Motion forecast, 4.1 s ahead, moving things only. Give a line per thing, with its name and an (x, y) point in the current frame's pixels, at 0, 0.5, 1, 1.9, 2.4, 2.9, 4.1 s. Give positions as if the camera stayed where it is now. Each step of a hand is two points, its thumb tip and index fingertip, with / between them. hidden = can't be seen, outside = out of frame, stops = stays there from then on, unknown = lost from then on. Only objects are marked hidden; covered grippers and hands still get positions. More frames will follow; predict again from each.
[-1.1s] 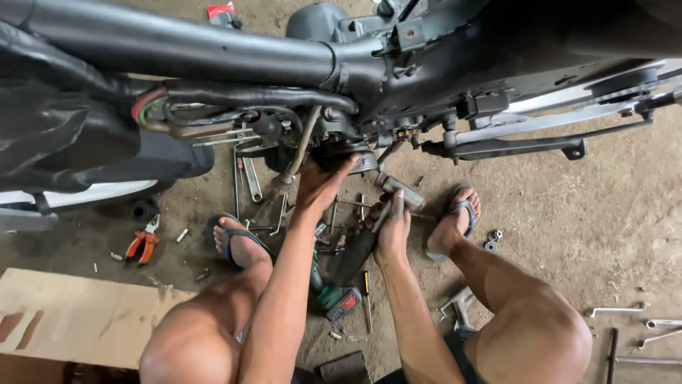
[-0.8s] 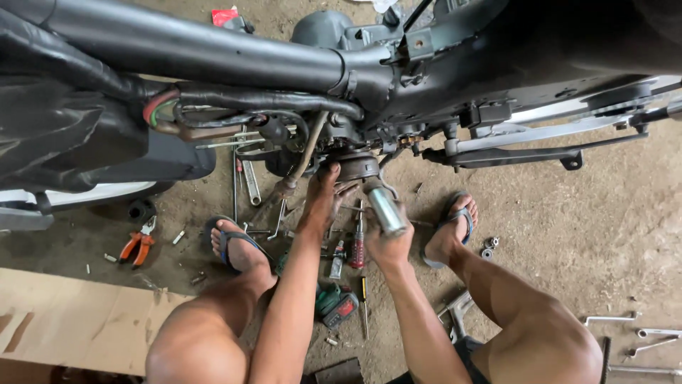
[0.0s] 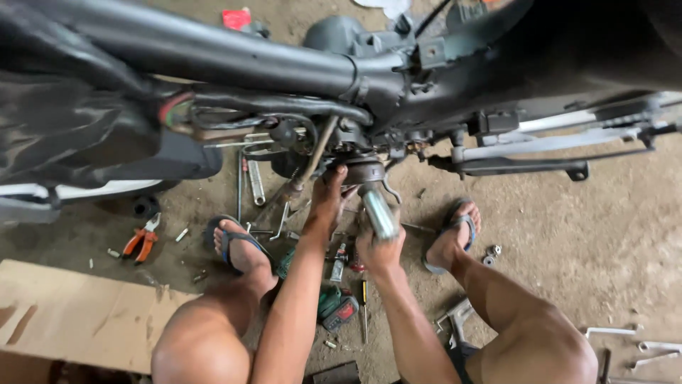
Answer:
hammer with steel head and black handle: (380, 219) (380, 215) (349, 245) (341, 241) (338, 236) (366, 232) (389, 276)
left hand: (344, 172)/(343, 175) (348, 170)/(344, 173) (364, 166)/(332, 170) (371, 176)/(335, 187) (372, 169)/(334, 174) (370, 173)/(333, 187) (332, 173)/(352, 181)
right hand: (367, 221)/(378, 216) (366, 216)/(378, 209) (366, 218)/(355, 228) (358, 215)/(352, 227) (359, 206)/(348, 221) (399, 197)/(382, 206) (398, 257)/(390, 263)

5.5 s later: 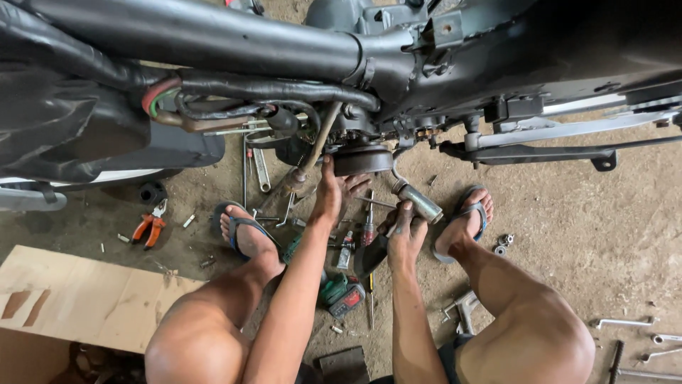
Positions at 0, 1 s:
hammer with steel head and black handle: (396, 226) (398, 242)
left hand: (322, 154)/(351, 154) (324, 150)/(336, 153)
right hand: (413, 203)/(398, 212) (406, 222)/(402, 224)

